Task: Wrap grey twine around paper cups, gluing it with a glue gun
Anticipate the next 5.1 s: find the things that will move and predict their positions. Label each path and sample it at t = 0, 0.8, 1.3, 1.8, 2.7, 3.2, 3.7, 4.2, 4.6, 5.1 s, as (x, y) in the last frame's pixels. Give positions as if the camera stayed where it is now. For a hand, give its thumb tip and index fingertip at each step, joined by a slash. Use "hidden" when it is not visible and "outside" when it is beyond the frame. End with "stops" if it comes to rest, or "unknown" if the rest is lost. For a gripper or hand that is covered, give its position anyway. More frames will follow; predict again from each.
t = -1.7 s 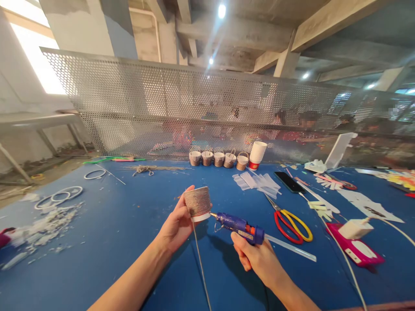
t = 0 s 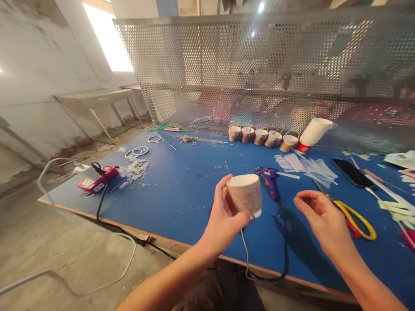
twine-wrapped paper cup: (245, 195) (232, 200) (246, 177) (237, 169) (223, 174) (228, 172) (228, 171) (232, 173) (230, 170) (228, 174)
grey twine strand: (246, 252) (246, 252) (245, 236) (244, 228) (236, 214) (238, 222) (240, 242) (241, 213) (239, 208) (256, 222)
left hand: (252, 212)/(233, 177) (233, 217)/(215, 187) outside unknown
right hand: (292, 198)/(296, 197) (236, 217)/(239, 195) (252, 188)/(251, 177) (244, 180)/(243, 170) (228, 188)/(231, 174) (231, 183)/(237, 171) (229, 178)/(232, 175) (237, 176)/(240, 172) (234, 179)/(240, 172) (239, 182)/(237, 185)

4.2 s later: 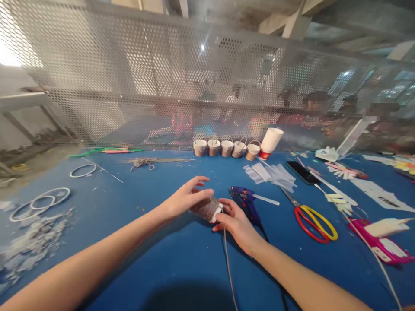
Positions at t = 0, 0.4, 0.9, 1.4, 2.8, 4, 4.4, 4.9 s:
twine-wrapped paper cup: (207, 208) (205, 206) (203, 211) (203, 214) (202, 219) (201, 203) (201, 204) (201, 199)
blue hot glue gun: (244, 199) (244, 199) (244, 199) (244, 199) (244, 199) (244, 199) (241, 195) (243, 221)
grey twine strand: (229, 270) (225, 264) (250, 280) (250, 285) (249, 288) (228, 268) (225, 262) (222, 248)
left hand: (214, 191)/(210, 182) (210, 212)/(208, 191) (205, 219)/(207, 200) (205, 228)/(207, 206) (203, 230)/(208, 216) (202, 218)/(202, 197) (200, 217)/(205, 191) (204, 211)/(201, 185)
right hand: (215, 215)/(217, 203) (212, 220)/(216, 203) (218, 219)/(216, 225) (217, 221)/(217, 227) (212, 227)/(216, 233) (255, 216)/(261, 220) (239, 202)/(236, 199) (236, 226)/(243, 234)

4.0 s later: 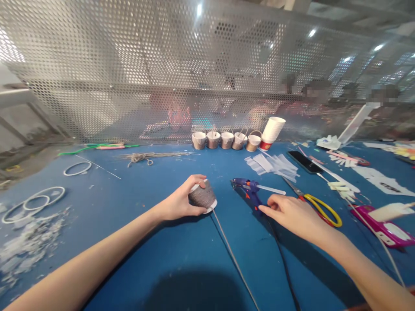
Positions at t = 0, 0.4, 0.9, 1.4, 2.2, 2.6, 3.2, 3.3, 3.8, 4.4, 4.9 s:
blue hot glue gun: (248, 190) (244, 186) (248, 211) (241, 218) (244, 218) (244, 220) (252, 207) (252, 209) (254, 203) (253, 184) (248, 189)
grey twine strand: (234, 259) (230, 254) (226, 240) (228, 242) (227, 245) (227, 246) (224, 247) (225, 247) (223, 248) (225, 247) (229, 246)
left hand: (204, 211)/(204, 189) (202, 211)/(206, 184) (207, 204)/(202, 177) (208, 206)/(204, 180) (208, 209)/(206, 181) (207, 210)/(206, 182) (205, 213)/(205, 185) (205, 214)/(205, 185) (204, 216)/(205, 186) (205, 213)/(206, 181) (207, 203)/(202, 176)
right hand: (258, 206)/(265, 211) (242, 193)/(239, 191) (241, 217)/(247, 225) (234, 222)/(243, 230) (238, 222)/(247, 231) (236, 223)/(245, 233) (243, 216)/(252, 228) (243, 215)/(251, 228) (244, 212)/(258, 228) (244, 187)/(243, 198) (263, 213)/(274, 215)

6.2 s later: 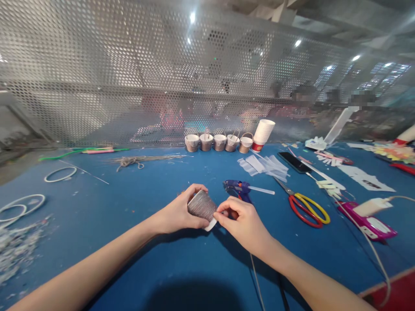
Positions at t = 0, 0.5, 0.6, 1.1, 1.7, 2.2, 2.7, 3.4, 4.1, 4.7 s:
twine-wrapped paper cup: (202, 208) (203, 213) (203, 213) (204, 214) (207, 216) (205, 221) (207, 219) (212, 203) (208, 200) (207, 201)
left hand: (207, 225)/(206, 194) (204, 231)/(208, 197) (205, 233)/(208, 197) (204, 217)/(209, 198) (199, 220)/(206, 202) (190, 225)/(209, 208) (193, 218)/(210, 201) (211, 213)/(208, 185) (210, 215)/(201, 187) (211, 220)/(201, 188)
right hand: (217, 213)/(218, 218) (217, 218)/(219, 222) (217, 219)/(219, 222) (217, 220)/(221, 220) (218, 221)/(219, 222) (218, 224)/(220, 224) (218, 218)/(221, 217) (215, 223)/(218, 201) (222, 214)/(221, 222) (217, 217)/(222, 224)

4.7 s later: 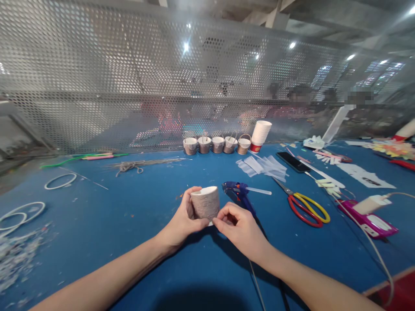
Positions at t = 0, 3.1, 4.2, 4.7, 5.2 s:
twine-wrapped paper cup: (206, 204) (85, 147) (187, 185) (194, 188) (196, 190)
blue hot glue gun: (237, 191) (237, 191) (238, 190) (241, 217) (235, 220)
grey twine strand: (254, 276) hidden (195, 232) (196, 245) (196, 245)
left hand: (209, 222)/(200, 191) (97, 146)/(70, 149) (188, 190)/(181, 184) (197, 195)/(187, 192) (198, 197)/(189, 195)

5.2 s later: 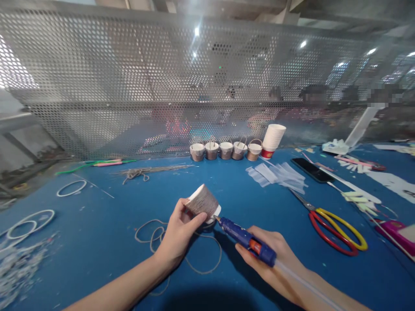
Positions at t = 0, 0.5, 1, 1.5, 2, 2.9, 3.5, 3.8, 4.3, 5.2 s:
blue hot glue gun: (248, 241) (246, 246) (249, 245) (254, 237) (254, 239) (257, 233) (257, 234) (256, 234) (257, 230) hidden
left hand: (205, 212)/(196, 209) (207, 213)/(198, 207) (207, 213)/(198, 207) (205, 214)/(195, 209) (207, 215)/(193, 210) (205, 217)/(196, 205) (205, 217)/(195, 204) (205, 217)/(195, 205) (203, 217)/(197, 204) (200, 205)/(190, 201)
right hand: (239, 245)/(247, 253) (241, 249)/(246, 256) (243, 248)/(249, 256) (244, 240)/(259, 255) (245, 243)/(260, 258) (249, 238)/(261, 255) (248, 239)/(264, 256) (247, 240)/(261, 255) (247, 237)/(269, 260) unknown

